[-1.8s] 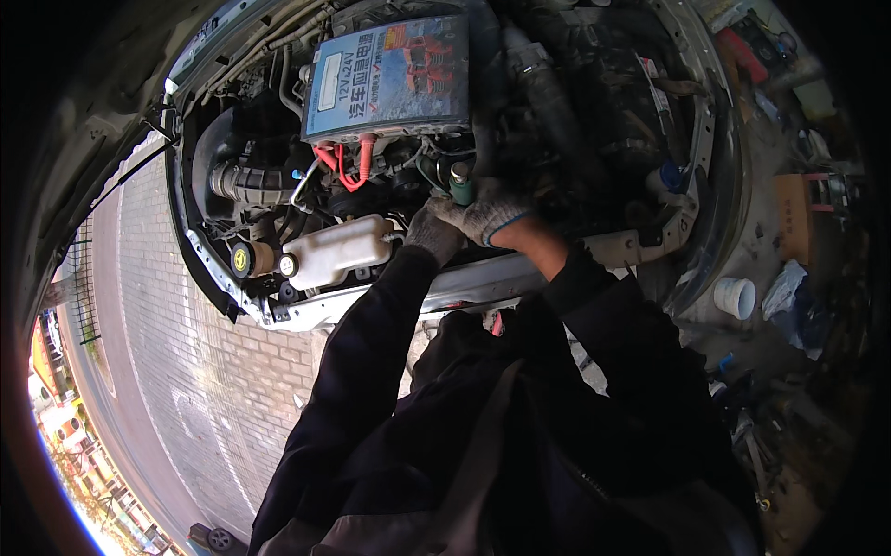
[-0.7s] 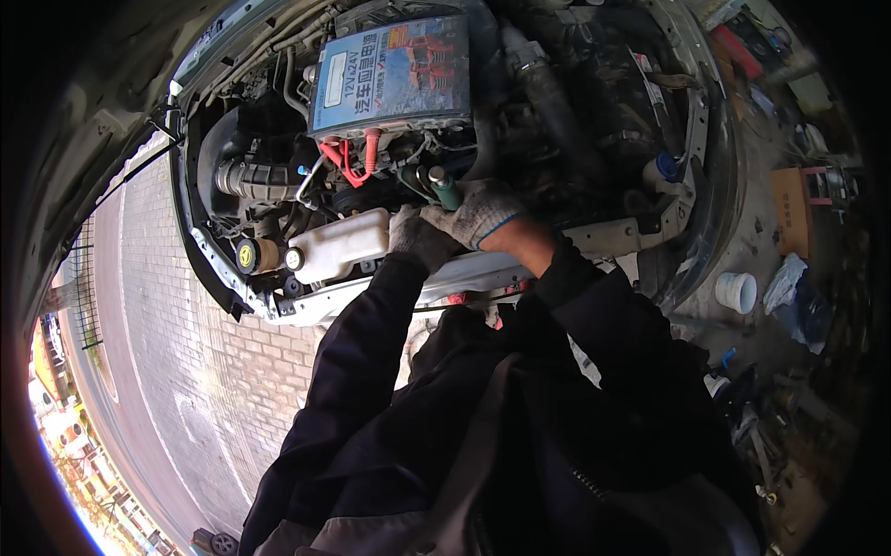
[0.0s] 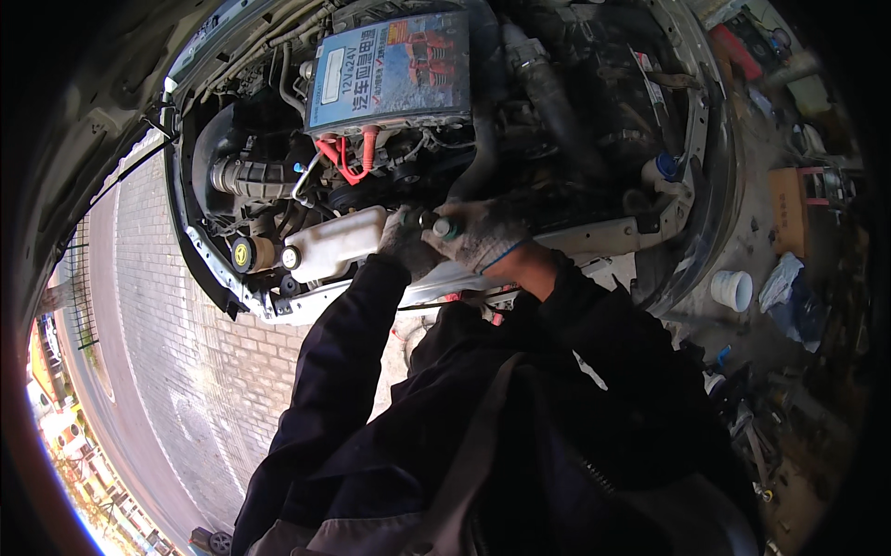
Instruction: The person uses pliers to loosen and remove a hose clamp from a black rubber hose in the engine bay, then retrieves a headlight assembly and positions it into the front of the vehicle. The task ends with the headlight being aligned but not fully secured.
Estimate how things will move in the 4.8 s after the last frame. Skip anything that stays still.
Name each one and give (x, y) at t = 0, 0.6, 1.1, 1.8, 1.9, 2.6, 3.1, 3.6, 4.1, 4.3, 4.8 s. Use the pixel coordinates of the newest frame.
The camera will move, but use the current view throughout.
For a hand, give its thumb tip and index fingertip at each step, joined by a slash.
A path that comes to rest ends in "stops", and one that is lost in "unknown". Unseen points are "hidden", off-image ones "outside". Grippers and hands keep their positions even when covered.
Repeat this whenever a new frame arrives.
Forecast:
green-handled locking pliers: (440, 227) (451, 243) (460, 231) (452, 230) (450, 227) (472, 224) (486, 235) (502, 248) (512, 248) (514, 250) (520, 252)
left hand: (450, 242)/(451, 228) (446, 250)/(444, 231) (445, 235)/(435, 194) (408, 196)/(403, 196) (361, 193)/(371, 200) (372, 149)/(382, 162) (508, 245)/(447, 201) (501, 233)/(457, 214) (494, 229)/(457, 217) stops
right hand: (430, 241)/(438, 224) (437, 243)/(438, 225) (438, 244)/(441, 216) (449, 231)/(453, 211) (453, 234)/(457, 217) (489, 184)/(484, 178) (532, 211)/(512, 196) (551, 240)/(539, 222) (563, 243)/(571, 228) (566, 246)/(566, 228) (567, 245)/(583, 233)

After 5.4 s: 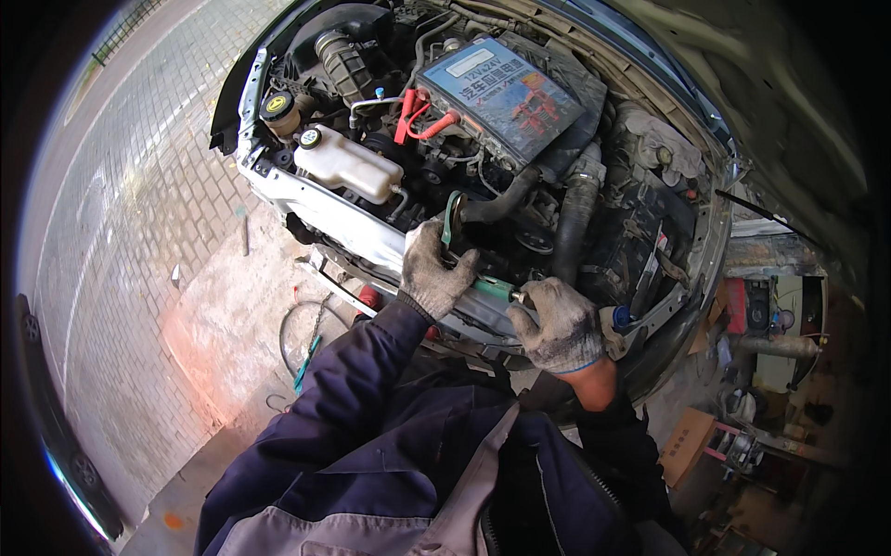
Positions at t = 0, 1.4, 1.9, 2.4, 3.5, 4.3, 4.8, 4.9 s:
green-handled locking pliers: (476, 281) (478, 281) (476, 282) (475, 276) (463, 215) stops
left hand: (471, 258)/(451, 227) (475, 255)/(454, 230) (468, 257)/(452, 227) (472, 239)/(462, 224) (453, 175)/(451, 179) stops
right hand: (518, 304)/(528, 298) (515, 302)/(526, 295) (514, 300)/(521, 293) (482, 294)/(491, 271) (490, 199)/(494, 190) (506, 186)/(518, 183) stops

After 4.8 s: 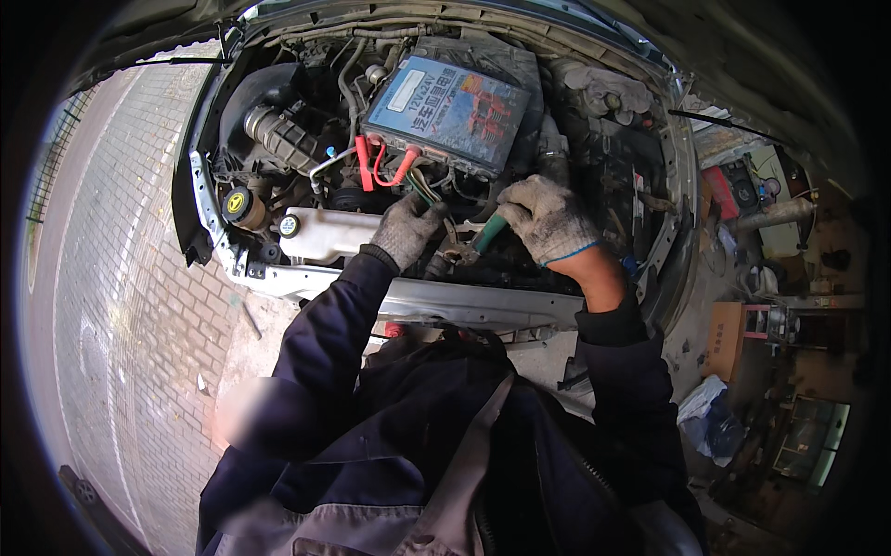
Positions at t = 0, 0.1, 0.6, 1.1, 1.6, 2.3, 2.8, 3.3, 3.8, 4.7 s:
green-handled locking pliers: (465, 242) (465, 242) (470, 242) (472, 246) (475, 245) (478, 247) (481, 252) (481, 254) (477, 252) (473, 250)
left hand: (441, 207)/(437, 206) (442, 206)/(437, 206) (444, 207)/(442, 203) (452, 210)/(444, 203) (455, 211)/(446, 204) (462, 215)/(450, 209) (468, 220)/(455, 214) (474, 223)/(459, 216) (471, 221)/(454, 215) (461, 217)/(443, 212)
right hand: (500, 207)/(507, 202) (500, 208)/(508, 203) (506, 212)/(510, 207) (511, 218)/(516, 214) (518, 217)/(529, 215) (523, 228)/(525, 223) (527, 236)/(537, 233) (532, 243)/(539, 242) (531, 240)/(532, 237) (518, 239)/(523, 231)

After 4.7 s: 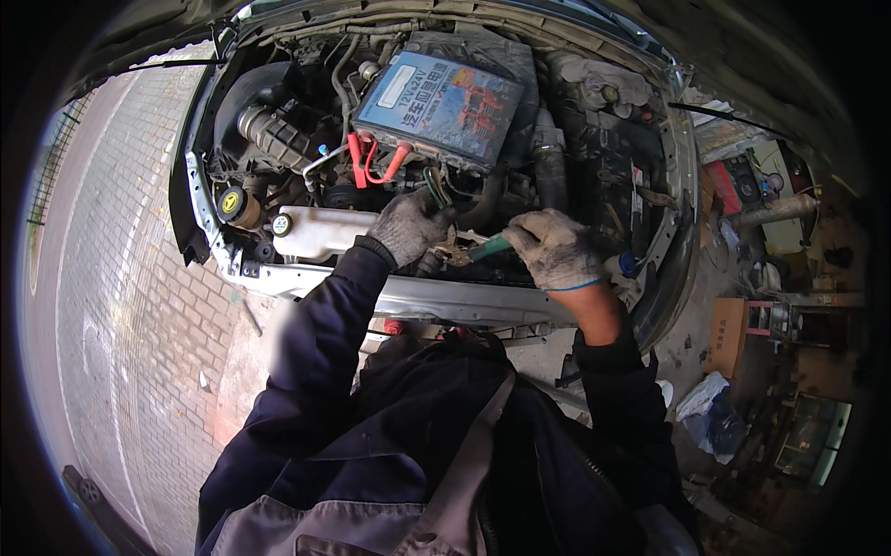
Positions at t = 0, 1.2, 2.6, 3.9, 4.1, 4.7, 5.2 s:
green-handled locking pliers: (464, 247) (463, 248) (455, 249) (475, 222) (479, 208) (472, 193) (464, 197)
left hand: (452, 213)/(435, 208) (451, 215)/(434, 208) (440, 218)/(424, 211) (464, 239)/(428, 196) (486, 232)/(416, 187) (477, 212)/(427, 176) (475, 212)/(416, 192)
right hand: (509, 236)/(514, 227) (513, 238)/(520, 238) (492, 241)/(490, 227) (465, 184)/(442, 160) (465, 184)/(439, 152) (436, 182)/(416, 153) (444, 169)/(410, 137)

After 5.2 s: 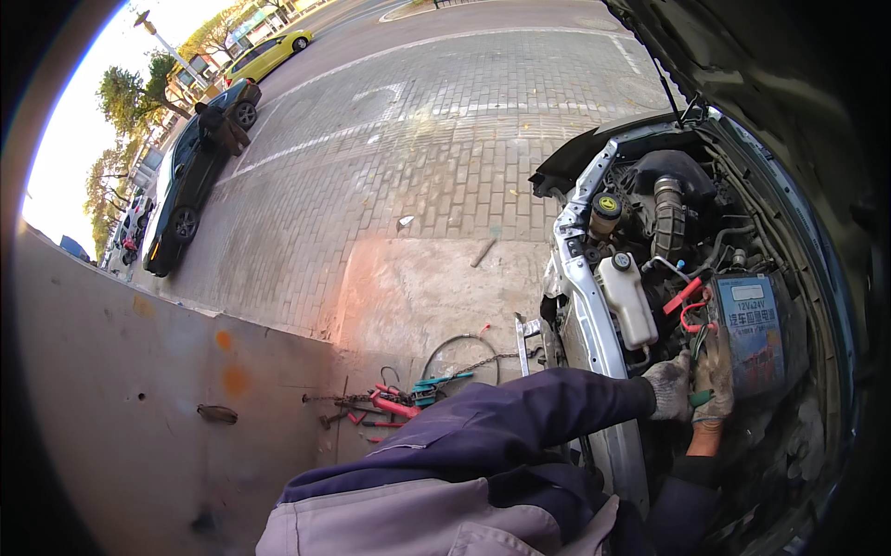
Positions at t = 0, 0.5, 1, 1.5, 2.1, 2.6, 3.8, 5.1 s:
green-handled locking pliers: (697, 393) (699, 394) (697, 392) (701, 388) (704, 383) (682, 382) (658, 391) (680, 383)
left hand: (689, 408)/(683, 355) (688, 404)/(688, 358) (686, 406)/(685, 343) (686, 407)/(683, 353) (699, 394)/(691, 370) (652, 374)/(665, 371) (643, 414)/(651, 396) (679, 401)/(687, 374)
right hand: (717, 366)/(721, 327) (714, 378)/(718, 325) (711, 375)/(713, 325) (712, 361)/(711, 324) (728, 352)/(716, 345) (662, 381)/(672, 374) (642, 408)/(652, 399) (630, 413)/(636, 404)

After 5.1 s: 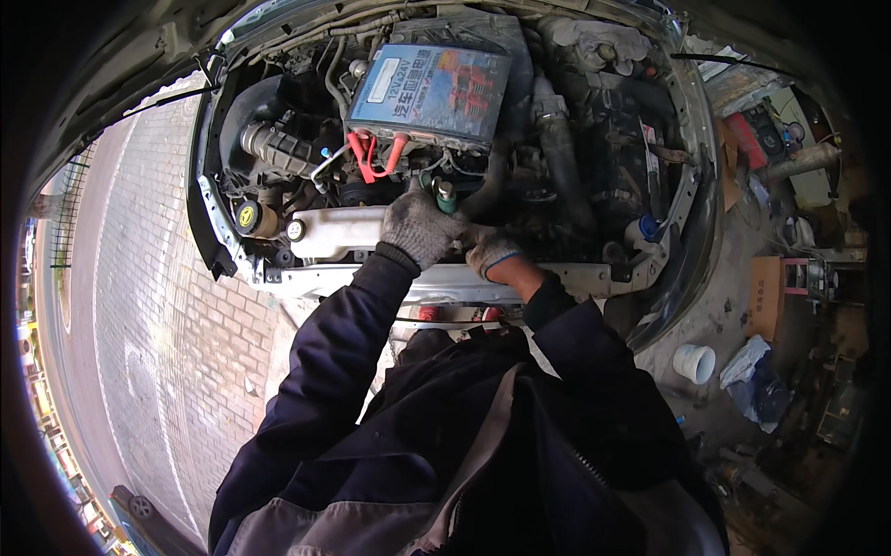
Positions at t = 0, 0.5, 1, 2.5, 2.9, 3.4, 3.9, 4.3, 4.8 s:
green-handled locking pliers: (444, 202) (404, 214) (409, 216) (425, 223) (440, 222) (448, 244) (454, 260) (451, 256) (393, 302)
left hand: (464, 210)/(439, 189) (392, 181)/(392, 183) (422, 199)/(418, 192) (413, 207)/(416, 201) (421, 211)/(416, 208) (454, 263)/(440, 230) (446, 270)/(469, 253) (482, 280)/(461, 239) (431, 315)/(393, 305)
right hand: (467, 250)/(461, 241) (462, 250)/(453, 237) (466, 250)/(456, 239) (427, 234)/(428, 209) (445, 211)/(439, 200) (474, 219)/(468, 213) (465, 227)/(458, 220) (458, 220)/(449, 215) (415, 261)/(390, 254)

